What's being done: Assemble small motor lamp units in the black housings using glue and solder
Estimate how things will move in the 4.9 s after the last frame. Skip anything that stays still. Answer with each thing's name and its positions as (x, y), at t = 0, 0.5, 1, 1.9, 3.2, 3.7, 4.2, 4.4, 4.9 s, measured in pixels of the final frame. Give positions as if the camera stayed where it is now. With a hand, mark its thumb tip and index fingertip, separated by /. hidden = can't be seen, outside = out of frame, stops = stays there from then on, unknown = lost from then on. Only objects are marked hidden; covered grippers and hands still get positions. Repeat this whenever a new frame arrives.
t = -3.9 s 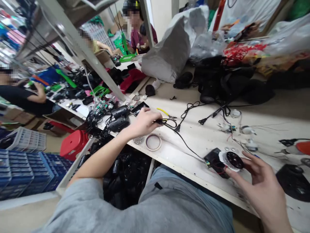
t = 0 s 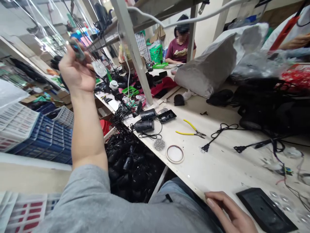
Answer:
white LED plate with circuit board and power cord: (99, 68) (237, 139) outside (263, 206) (240, 195) (238, 194) (237, 194) (237, 194) (241, 196)
small round white motor: (272, 166) (272, 166) (272, 166) (272, 166) (272, 166) (272, 166) (275, 164) (277, 167) (298, 211)
left hand: (70, 40)/(80, 37) (231, 75)/(239, 87) (272, 152)/(270, 151) (262, 217)/(285, 210) (242, 200)/(249, 191) (241, 198)/(247, 194) unknown
right hand: (205, 199)/(204, 200) (246, 191)/(248, 164) outside outside/(291, 230) (298, 220)/(299, 213) (278, 179)/(273, 172) (275, 168)/(281, 164) (271, 167)/(279, 167) (291, 210)/outside

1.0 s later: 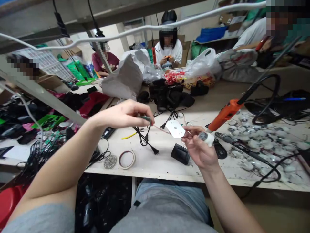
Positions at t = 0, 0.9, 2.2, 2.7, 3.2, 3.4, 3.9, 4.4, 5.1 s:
white LED plate with circuit board and power cord: (175, 129) (184, 154) (175, 157) (174, 157) (174, 158) (174, 158) (176, 157) (174, 157) (171, 157)
small round white motor: (178, 127) (178, 127) (178, 127) (178, 127) (179, 127) (180, 128) (189, 146) (207, 152) (171, 155)
left hand: (149, 126)/(152, 126) (183, 161)/(187, 149) (174, 160)/(174, 151) (173, 159)/(175, 154) unknown
right hand: (195, 135)/(191, 129) (190, 159)/(192, 157) (190, 150)/(191, 146) (182, 135)/(180, 132) (180, 129)/(181, 126) (178, 130)/(180, 128) (185, 148)/(194, 146) (207, 146)/(202, 145) (169, 154)/(170, 154)

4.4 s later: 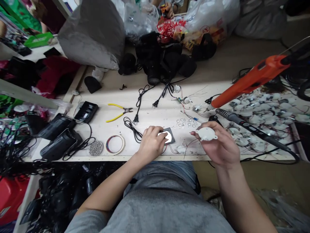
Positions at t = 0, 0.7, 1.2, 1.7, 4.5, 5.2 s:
small round white motor: (206, 134) (164, 136) (167, 136) stops
orange electric screwdriver: (248, 82) (248, 82) (248, 82) (220, 91) hidden (202, 117)
left hand: (164, 137)/(167, 135) (161, 140)/(166, 127) (162, 140)/(166, 130) (94, 148)/(93, 148) (164, 144)/(166, 138) (167, 139)/(167, 143)
right hand: (210, 130)/(202, 127) (162, 138)/(163, 136) unknown

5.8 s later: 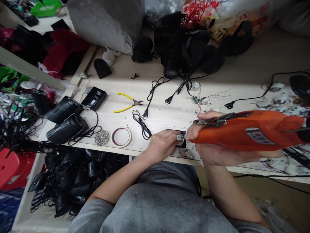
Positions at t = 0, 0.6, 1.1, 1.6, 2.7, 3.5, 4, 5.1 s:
white LED plate with circuit board and power cord: (178, 138) (177, 139) (174, 139) (174, 139) (175, 139) (167, 134) (170, 139) (172, 141)
small round white motor: (179, 137) (178, 137) (176, 137) (176, 137) (178, 138) (167, 135) hidden hidden
orange electric screwdriver: (245, 131) (255, 151) hidden hidden (246, 152) (264, 154) (296, 170) (262, 104)
left hand: (177, 140)/(177, 143) (175, 139)/(173, 140) (179, 144)/(173, 151) (183, 149)/(176, 161) (176, 142)/(178, 131) (167, 136)/(163, 129) (168, 137)/(166, 130) (171, 137)/(171, 132)
right hand: (271, 159)/(215, 119) (301, 170)/(218, 120) unknown

